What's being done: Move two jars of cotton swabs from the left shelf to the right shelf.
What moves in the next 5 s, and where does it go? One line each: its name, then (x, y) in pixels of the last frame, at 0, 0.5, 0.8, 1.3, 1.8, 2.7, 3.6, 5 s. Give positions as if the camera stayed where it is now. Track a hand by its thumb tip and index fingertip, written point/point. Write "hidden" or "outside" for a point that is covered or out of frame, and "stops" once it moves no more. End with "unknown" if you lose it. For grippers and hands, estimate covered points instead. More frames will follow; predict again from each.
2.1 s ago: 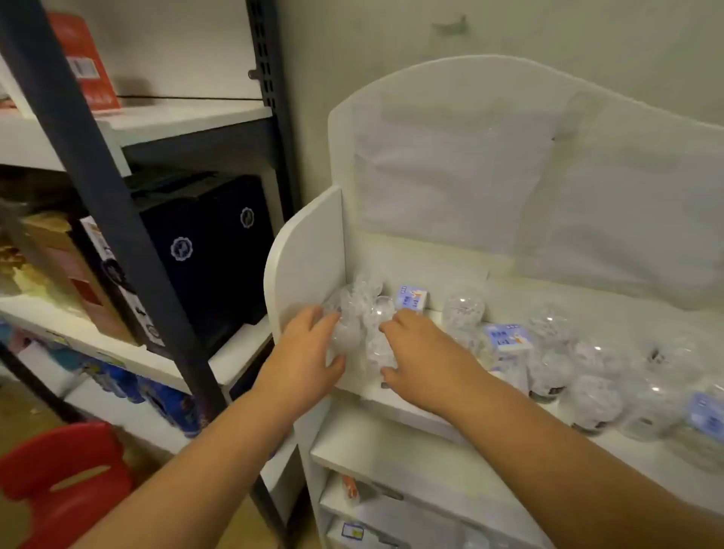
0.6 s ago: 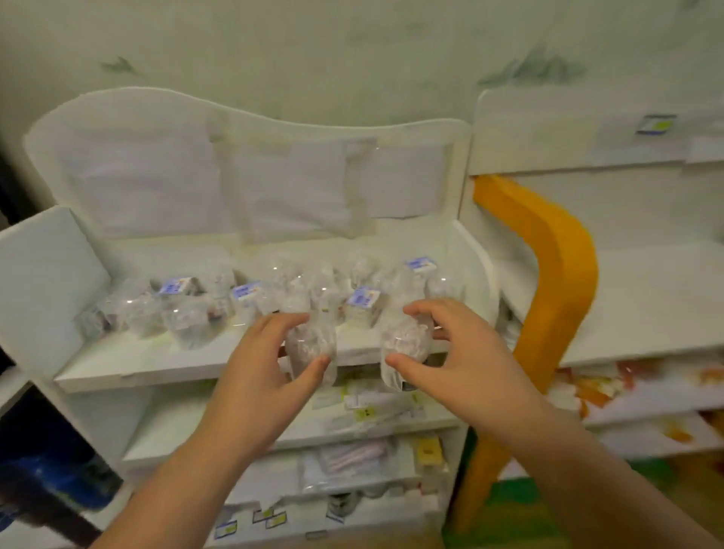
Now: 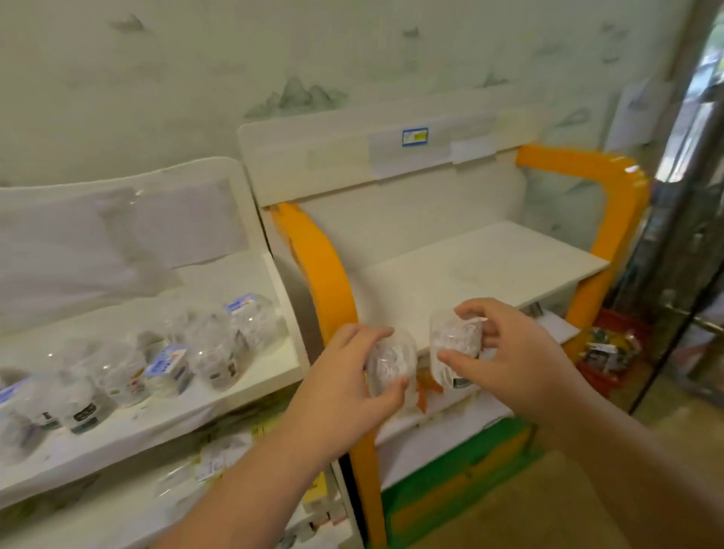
clear cylindrical jar of cotton swabs: (390, 364) (402, 270) (391, 270) (348, 264) stops
clear cylindrical jar of cotton swabs: (455, 349) (460, 268) (425, 255) (404, 254) (369, 254) stops
left hand: (409, 378)/(397, 324) (416, 275)/(398, 246) (402, 270)/(385, 249) (358, 267)/(343, 256) (366, 273)/(341, 260) (402, 241)/(381, 213) (4, 503)/outside outside
right hand: (440, 356)/(452, 310) (454, 273)/(460, 242) (423, 259)/(421, 236) (407, 257)/(399, 240) (371, 257)/(364, 242) (419, 228)/(410, 209) (150, 387)/(125, 361) outside

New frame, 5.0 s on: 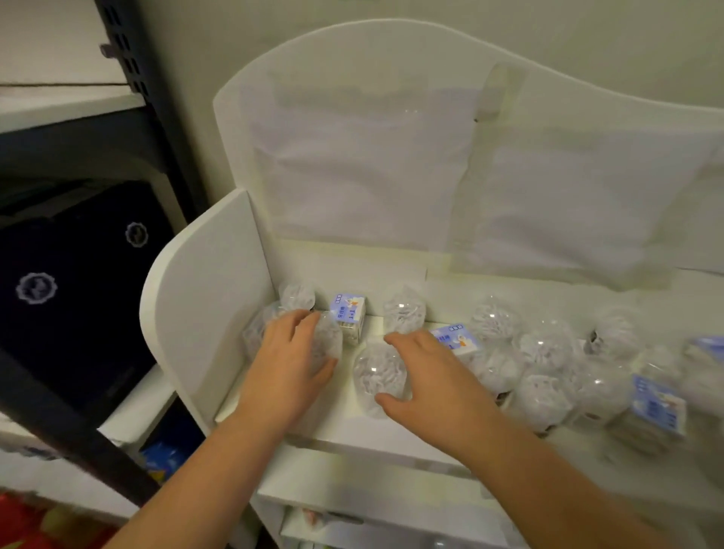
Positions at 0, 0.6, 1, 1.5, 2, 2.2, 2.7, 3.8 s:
dome-lidded clear jar of cotton swabs: (322, 340) (346, 355) (642, 469) hidden outside outside outside outside
dome-lidded clear jar of cotton swabs: (379, 375) (445, 384) outside hidden hidden hidden outside outside
left hand: (333, 364)/(316, 317) (361, 376)/(343, 317) (643, 487)/(604, 390) unknown
right hand: (375, 392)/(381, 334) (416, 391)/(435, 320) outside unknown

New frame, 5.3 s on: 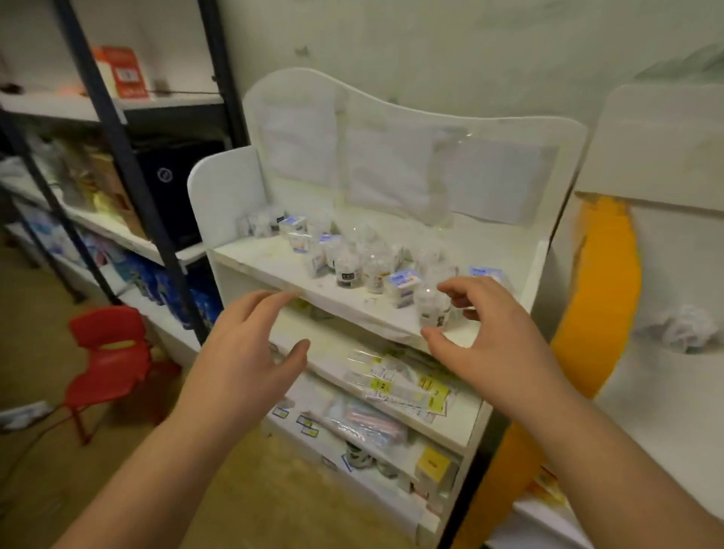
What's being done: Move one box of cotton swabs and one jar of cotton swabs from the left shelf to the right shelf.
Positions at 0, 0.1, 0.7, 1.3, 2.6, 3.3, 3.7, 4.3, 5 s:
clear cylindrical jar of cotton swabs: (260, 224) (260, 224) (260, 224) (253, 211) (215, 217) (240, 202) (292, 227) (460, 352) outside
flat clear box of cotton swabs: (244, 224) (244, 224) (244, 224) hidden (249, 221) (271, 204) (327, 220) (536, 373) outside
left hand: (311, 340)/(296, 285) (291, 326)/(278, 277) (248, 249)/(237, 218) (253, 215)/(252, 200) (218, 220)/(217, 199) (243, 206)/(244, 186) (296, 231)/(300, 205) (467, 377)/(492, 319) outside
right hand: (421, 329)/(432, 285) (394, 317)/(401, 279) (306, 242)/(308, 220) (274, 212)/(278, 196) (253, 232)/(245, 215) (274, 205)/(279, 197) (334, 223)/(341, 212) (558, 395)/(589, 364) outside

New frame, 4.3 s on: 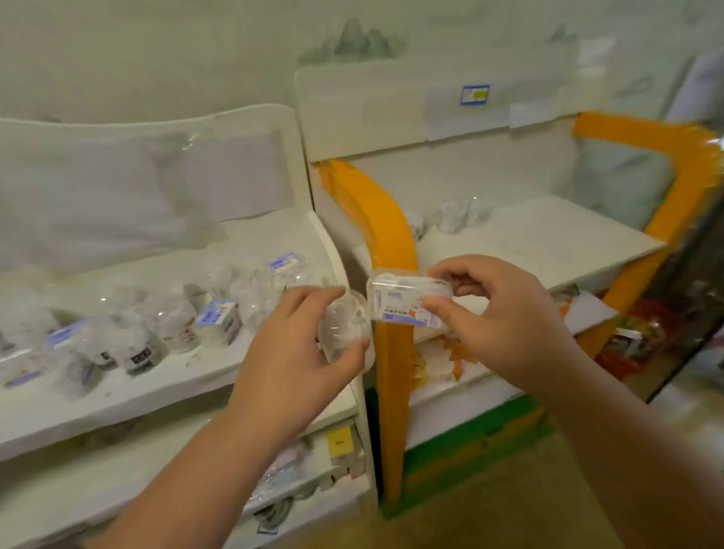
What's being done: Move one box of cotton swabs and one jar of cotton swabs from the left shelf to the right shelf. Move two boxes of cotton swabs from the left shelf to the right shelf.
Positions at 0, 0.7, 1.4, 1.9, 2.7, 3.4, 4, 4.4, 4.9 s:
clear cylindrical jar of cotton swabs: (344, 328) (495, 252) (433, 229) (432, 231) (431, 232) (431, 232) (431, 232) (431, 232) hidden
flat clear box of cotton swabs: (408, 299) (545, 219) (518, 206) (531, 201) (514, 200) (515, 197) (515, 197) hidden hidden
left hand: (367, 341)/(351, 285) (512, 258)/(496, 223) (444, 239)/(428, 221) (482, 221)/(473, 205) (526, 205)/(518, 191) (503, 210)/(482, 189) (466, 250)/(430, 214) (351, 413)/(266, 377) (125, 463)/(29, 433)
right hand: (426, 303)/(426, 271) (547, 228)/(549, 210) (516, 214)/(518, 199) (534, 204)/(532, 194) (523, 200)/(516, 193) (536, 197)/(530, 182) (505, 216)/(489, 191) (428, 284)/(404, 249) (238, 336)/(214, 309)

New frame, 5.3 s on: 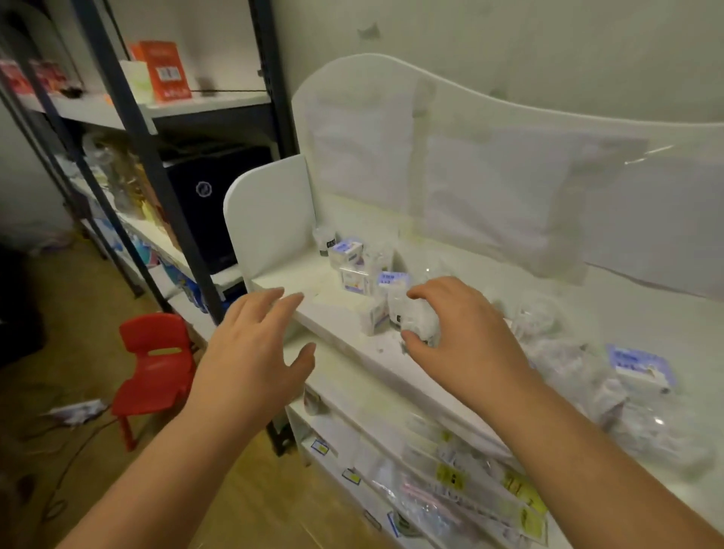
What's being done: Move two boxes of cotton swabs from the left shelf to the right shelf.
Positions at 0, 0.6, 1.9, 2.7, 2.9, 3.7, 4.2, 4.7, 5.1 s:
clear cylindrical jar of cotton swabs: (326, 240) (326, 240) (286, 235) (368, 252) (413, 306) hidden outside outside outside
blue-labelled box of cotton swabs: (345, 254) (345, 254) (329, 247) (430, 255) (494, 341) hidden hidden hidden hidden
left hand: (317, 344)/(299, 287) (309, 248)/(311, 227) (289, 244)/(289, 219) (371, 260)/(374, 224) (417, 320)/(426, 276) unknown
right hand: (407, 334)/(407, 297) (354, 264)/(357, 242) (339, 254)/(338, 244) (426, 280)/(442, 253) (482, 370)/(510, 335) unknown

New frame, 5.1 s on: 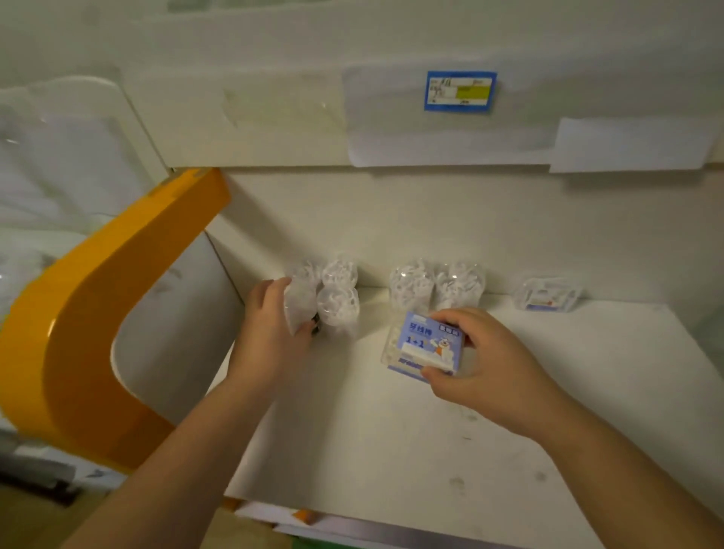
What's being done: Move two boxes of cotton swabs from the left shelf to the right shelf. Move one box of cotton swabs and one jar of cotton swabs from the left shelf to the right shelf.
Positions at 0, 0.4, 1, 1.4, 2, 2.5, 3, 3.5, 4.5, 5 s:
blue-labelled box of cotton swabs: (425, 346) (571, 322) (634, 308) (631, 300) (680, 309) hidden hidden hidden hidden hidden
left hand: (311, 322)/(299, 285) (424, 319)/(420, 272) (551, 336)/(552, 294) (539, 338)/(536, 294) (418, 342)/(403, 282) outside outside outside outside outside
right hand: (427, 374)/(425, 325) (549, 347)/(557, 301) (628, 324)/(623, 287) (628, 313)/(635, 278) (517, 328)/(516, 278) (184, 452)/(188, 373) outside outside outside outside

